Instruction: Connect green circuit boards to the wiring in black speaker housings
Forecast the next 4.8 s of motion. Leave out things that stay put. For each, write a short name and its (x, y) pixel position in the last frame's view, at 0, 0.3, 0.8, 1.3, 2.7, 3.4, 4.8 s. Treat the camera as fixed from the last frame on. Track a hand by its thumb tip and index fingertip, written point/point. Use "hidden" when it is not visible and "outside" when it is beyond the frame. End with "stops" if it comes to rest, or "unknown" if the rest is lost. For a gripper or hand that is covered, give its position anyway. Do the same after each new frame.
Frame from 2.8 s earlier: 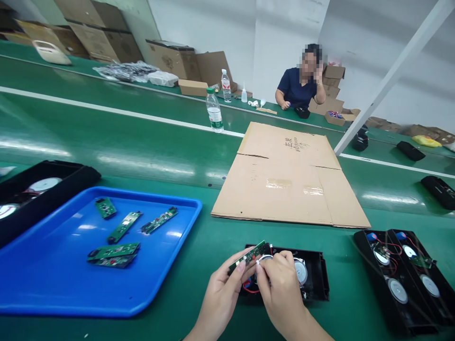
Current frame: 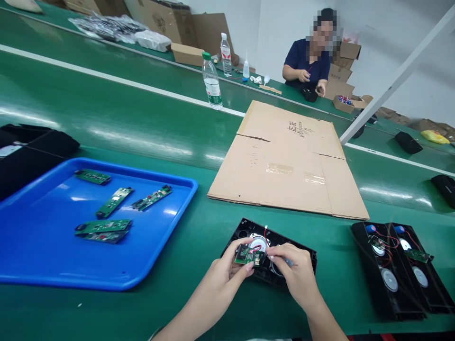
left hand: (253, 260)/(255, 243) (254, 258)/(257, 243) (255, 254)/(258, 245) (254, 264)/(263, 252) (258, 260)/(259, 248) (260, 265)/(269, 251) (256, 260)/(267, 253)
right hand: (273, 253)/(264, 256) (270, 256)/(263, 262) (267, 260)/(262, 267) (268, 260)/(261, 264) (271, 269)/(266, 274) (277, 268)/(268, 273) (268, 257)/(262, 253)

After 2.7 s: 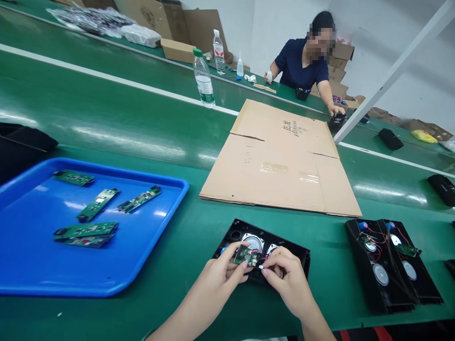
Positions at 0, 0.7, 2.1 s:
left hand: (251, 260)/(252, 247) (253, 265)/(263, 250) (249, 260)/(261, 253)
right hand: (264, 268)/(260, 273) (270, 267)/(261, 272) (261, 256)/(256, 252)

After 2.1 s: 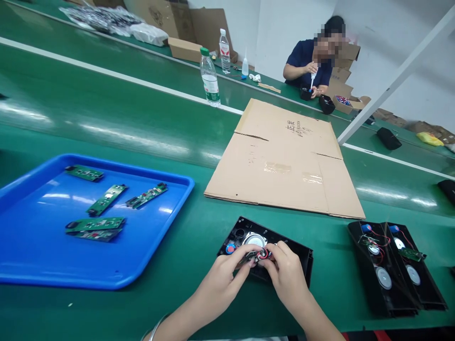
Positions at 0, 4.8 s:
green circuit board: (146, 195) (223, 167)
left hand: (253, 259)/(264, 252) (225, 174)/(236, 170)
right hand: (265, 255)/(259, 251) (277, 219)/(275, 204)

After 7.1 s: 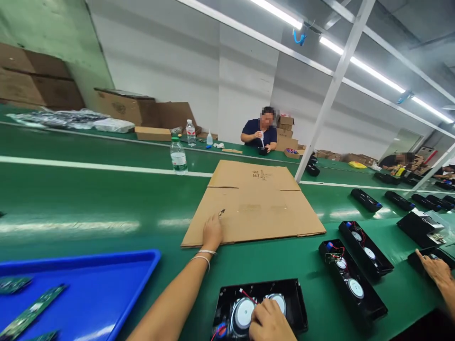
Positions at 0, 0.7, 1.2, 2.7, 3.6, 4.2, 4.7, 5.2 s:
green circuit board: (220, 213) (183, 331) (212, 322) (219, 332) (211, 334) (239, 329) (246, 314) (246, 311)
left hand: (227, 215)/(224, 211) (181, 330)/(192, 319) (210, 328)/(220, 307) (215, 337)/(236, 302) outside/(222, 318) (246, 332)/(251, 318) (253, 320)/(255, 324) (253, 318)/(255, 324)
right hand: outside/(252, 330) (214, 335)/(201, 335) (224, 324)/(219, 335) (228, 329)/(237, 338) (249, 310)/(242, 315) (265, 311)/(258, 320) (259, 314)/(255, 327) (259, 313)/(252, 333)

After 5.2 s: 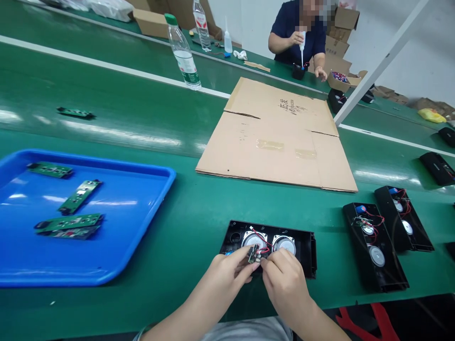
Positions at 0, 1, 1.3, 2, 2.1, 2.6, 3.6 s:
green circuit board: (254, 254) (251, 262) (246, 266) (253, 250) (254, 251) (256, 254) (251, 258)
left hand: (259, 263)/(261, 266) (252, 265)/(268, 254) (252, 274)/(263, 264) (258, 255)/(262, 243) (258, 257)/(263, 245) (259, 261)/(268, 248) (259, 263)/(269, 254)
right hand: (267, 261)/(258, 271) (265, 259)/(258, 256) (269, 255)/(258, 249) (272, 259)/(264, 261) (269, 257)/(262, 262) (269, 256)/(263, 265) (267, 264)/(268, 246)

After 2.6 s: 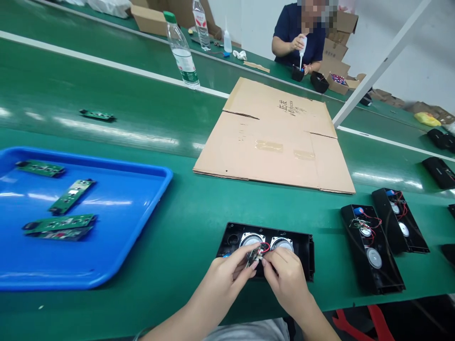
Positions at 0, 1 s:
right hand: (266, 258)/(261, 267) (265, 266)/(265, 248)

